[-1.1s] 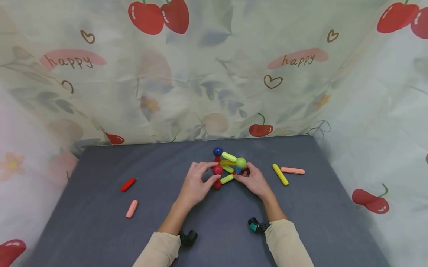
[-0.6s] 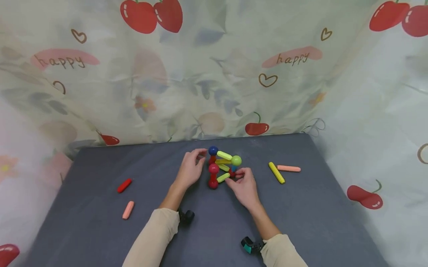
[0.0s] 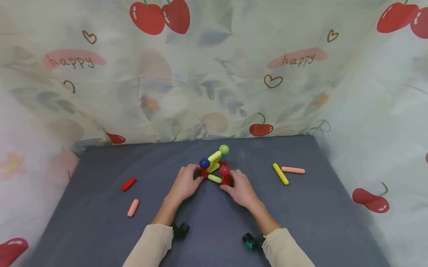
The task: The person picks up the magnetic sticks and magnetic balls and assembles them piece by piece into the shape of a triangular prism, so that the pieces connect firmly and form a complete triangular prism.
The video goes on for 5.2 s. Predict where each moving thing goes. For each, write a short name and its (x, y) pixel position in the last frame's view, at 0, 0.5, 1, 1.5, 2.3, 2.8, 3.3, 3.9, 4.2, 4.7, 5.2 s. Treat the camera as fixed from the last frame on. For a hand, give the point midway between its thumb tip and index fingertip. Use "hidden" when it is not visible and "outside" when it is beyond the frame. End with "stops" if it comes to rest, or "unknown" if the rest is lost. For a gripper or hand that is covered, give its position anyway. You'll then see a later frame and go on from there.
long yellow magnetic stick: (280, 174) (280, 174) (278, 171) (255, 169) (217, 169) (211, 171) (216, 173) stops
short pink magnetic stick: (133, 208) (133, 208) (133, 208) (133, 208) (133, 208) (133, 208) (133, 208) (133, 207) (132, 207) (173, 168) (215, 162)
left hand: (204, 171) (207, 177) (206, 176) (206, 176) (206, 176) (206, 177) (206, 177) (168, 179) (140, 198) (178, 168) (217, 163)
right hand: (222, 180) (236, 174) (264, 174) (254, 164) (215, 168) (213, 171) (222, 172) stops

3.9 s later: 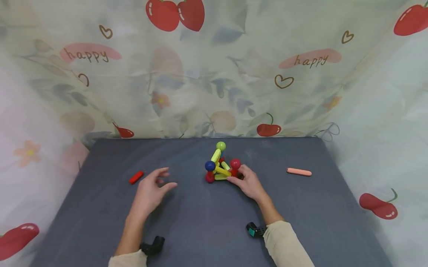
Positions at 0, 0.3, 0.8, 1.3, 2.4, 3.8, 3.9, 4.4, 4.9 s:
long yellow magnetic stick: (223, 171) (223, 172) (223, 171) (224, 172) (215, 172) (215, 164) (215, 164) hidden hidden
short pink magnetic stick: (140, 200) (140, 200) (181, 164) (222, 160) (215, 165) (214, 153) stops
long pink magnetic stick: (300, 172) (300, 172) (300, 172) (300, 172) (300, 172) (263, 151) (252, 147) (220, 162) (218, 166)
left hand: (175, 175) (147, 192) (185, 164) (224, 161) (208, 179) (210, 171) stops
right hand: (228, 174) (228, 174) (229, 175) (228, 174) (224, 179) (260, 153) (249, 149) (219, 161) (217, 164)

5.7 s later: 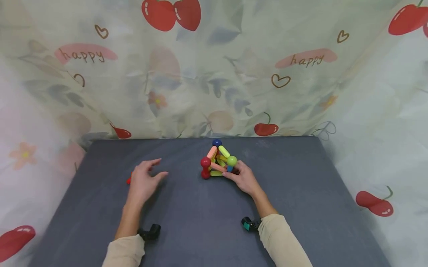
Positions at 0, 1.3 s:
short red magnetic stick: (129, 180) (219, 158)
left hand: (166, 166) (217, 158)

